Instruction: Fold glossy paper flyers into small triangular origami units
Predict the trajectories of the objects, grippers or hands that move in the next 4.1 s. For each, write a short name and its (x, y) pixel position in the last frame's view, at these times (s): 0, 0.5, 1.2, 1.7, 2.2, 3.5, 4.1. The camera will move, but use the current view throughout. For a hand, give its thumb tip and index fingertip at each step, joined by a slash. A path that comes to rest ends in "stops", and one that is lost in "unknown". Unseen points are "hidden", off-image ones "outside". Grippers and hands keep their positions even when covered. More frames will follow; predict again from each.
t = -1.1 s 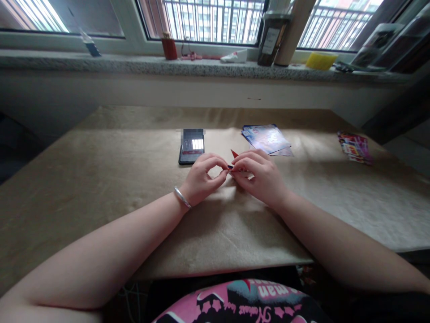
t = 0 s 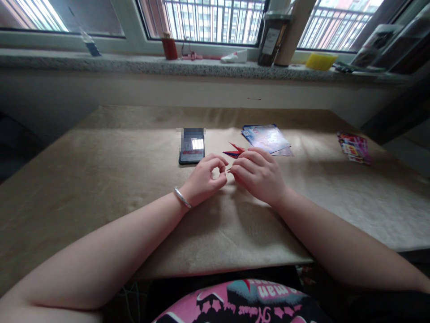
red folded glossy flyer: (236, 156) (234, 161) (234, 164) (235, 166) (234, 167) (232, 176) (232, 175)

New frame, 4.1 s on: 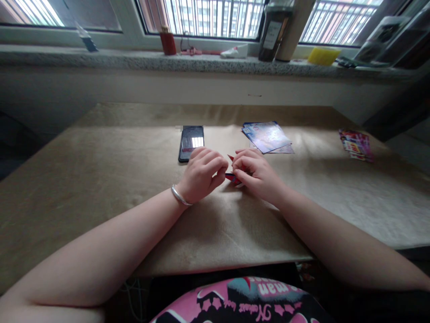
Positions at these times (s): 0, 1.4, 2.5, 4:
left hand: (225, 168)/(225, 172) (229, 176)/(229, 144) (224, 169)/(229, 154) (226, 181)/(231, 171)
right hand: (235, 171)/(235, 176) (236, 159)/(233, 157) (235, 166)/(235, 155) (238, 174)/(233, 177)

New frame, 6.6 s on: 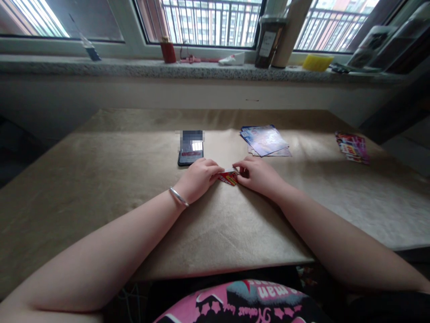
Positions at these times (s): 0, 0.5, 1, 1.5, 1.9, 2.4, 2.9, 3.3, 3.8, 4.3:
left hand: (220, 176)/(224, 173) (219, 175)/(225, 172) (221, 177)/(223, 178) (226, 178)/(223, 179) (223, 178)/(219, 181) (211, 179)/(210, 180) (209, 179)/(207, 181) (209, 180)/(207, 182) (216, 180)/(218, 181) (216, 180)/(219, 179)
right hand: (238, 176)/(233, 170) (238, 176)/(235, 173) (234, 178)/(237, 179) (231, 177)/(233, 181) (235, 178)/(237, 181) (243, 178)/(243, 180) (244, 179)/(242, 180) (242, 179)/(241, 179) (242, 178)/(242, 180) (239, 172)/(238, 172)

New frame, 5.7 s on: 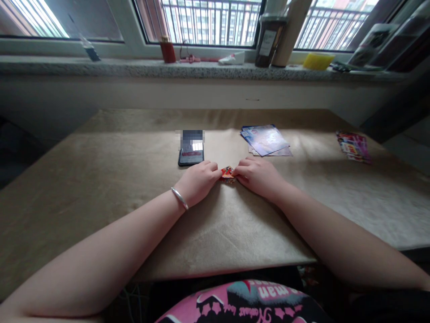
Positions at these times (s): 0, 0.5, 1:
left hand: (219, 177)/(218, 179) (216, 179)/(216, 180) (218, 182)/(228, 181)

